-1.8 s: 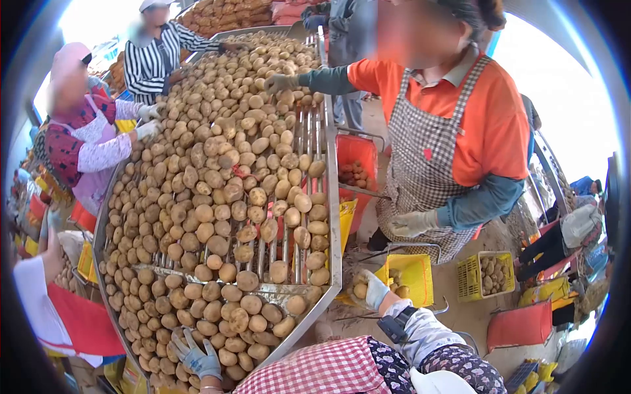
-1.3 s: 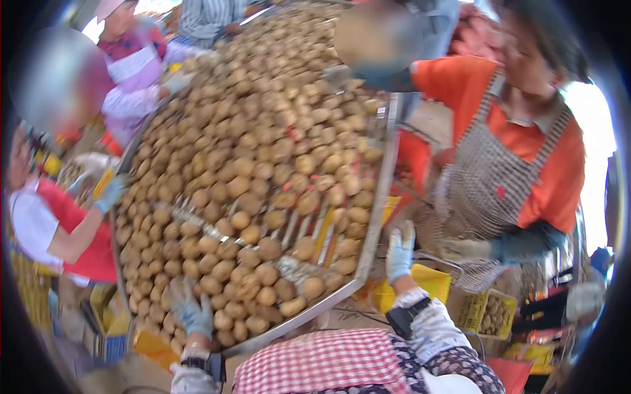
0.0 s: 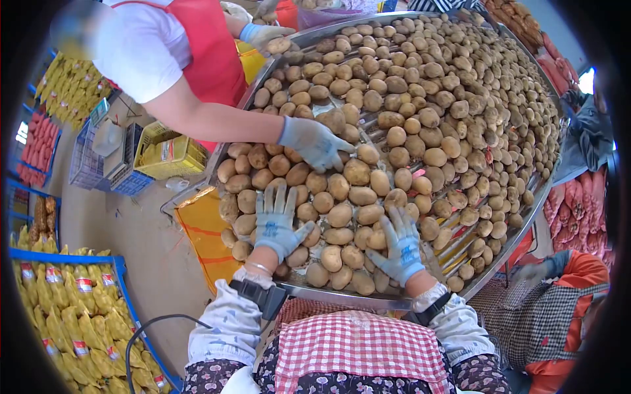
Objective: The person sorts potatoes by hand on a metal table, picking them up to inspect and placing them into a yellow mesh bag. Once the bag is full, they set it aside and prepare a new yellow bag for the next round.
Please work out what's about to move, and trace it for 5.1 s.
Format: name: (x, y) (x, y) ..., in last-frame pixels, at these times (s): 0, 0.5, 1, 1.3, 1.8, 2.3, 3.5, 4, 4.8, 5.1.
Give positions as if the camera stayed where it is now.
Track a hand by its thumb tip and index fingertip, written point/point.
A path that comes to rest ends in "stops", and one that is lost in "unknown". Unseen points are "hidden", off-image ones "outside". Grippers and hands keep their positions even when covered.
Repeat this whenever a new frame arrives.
handful of potatoes: hidden hidden hidden hidden (404, 240) (419, 269) (436, 295) (472, 288) (498, 304) (504, 309)
left hand: (308, 226)/(291, 190) (283, 249)/(273, 213) (295, 232)/(290, 198) (306, 228)/(308, 204) (344, 220)/(353, 187) (348, 239)/(361, 203) (402, 197)/(407, 177) (404, 247)/(421, 216) (364, 226)/(370, 194) (365, 224)/(371, 193)
right hand: (370, 253)/(380, 216) (346, 285)/(343, 255) (379, 265)/(379, 250) (352, 252)/(353, 227) (417, 230)/(396, 223) (436, 263)/(422, 253) (441, 284)/(438, 274) (471, 286)/(479, 269) (505, 302)/(506, 286) (506, 307)/(514, 298)

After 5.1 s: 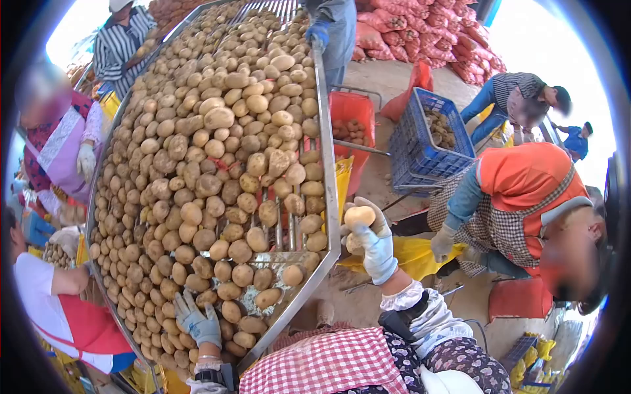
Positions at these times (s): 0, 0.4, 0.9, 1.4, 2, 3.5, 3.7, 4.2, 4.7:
yellow mesh potato bag: (343, 179) (343, 179) (343, 179) (343, 179) (343, 179) (397, 215) (436, 245) (499, 259) (491, 198)
handful of potatoes: (358, 227) (376, 219) (366, 249) (368, 259) hidden hidden hidden hidden hidden
left hand: (207, 306)/(185, 290) (207, 305)/(185, 292) (206, 307)/(184, 292) (208, 306)/(186, 292) (249, 333)/(227, 310) (244, 335)/(226, 318) (299, 338)/(289, 323) (384, 282)/(382, 272) (462, 234)/(470, 227)
right hand: (354, 226)/(358, 202) (390, 194)/(379, 201) (371, 224)/(368, 233) (370, 244)/(364, 246) (359, 244)/(362, 237) (461, 208)/(444, 194) (530, 225)/(516, 205) (584, 218)/(580, 205) (524, 218)/(521, 214)

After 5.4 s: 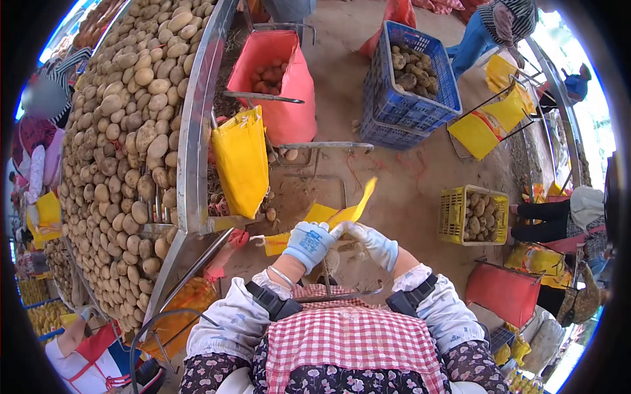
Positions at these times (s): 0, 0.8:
yellow mesh potato bag: (333, 219) (338, 188)
left hand: (324, 236)/(337, 224) (323, 231)/(318, 228)
right hand: (345, 223)/(336, 227) (341, 208)/(339, 214)

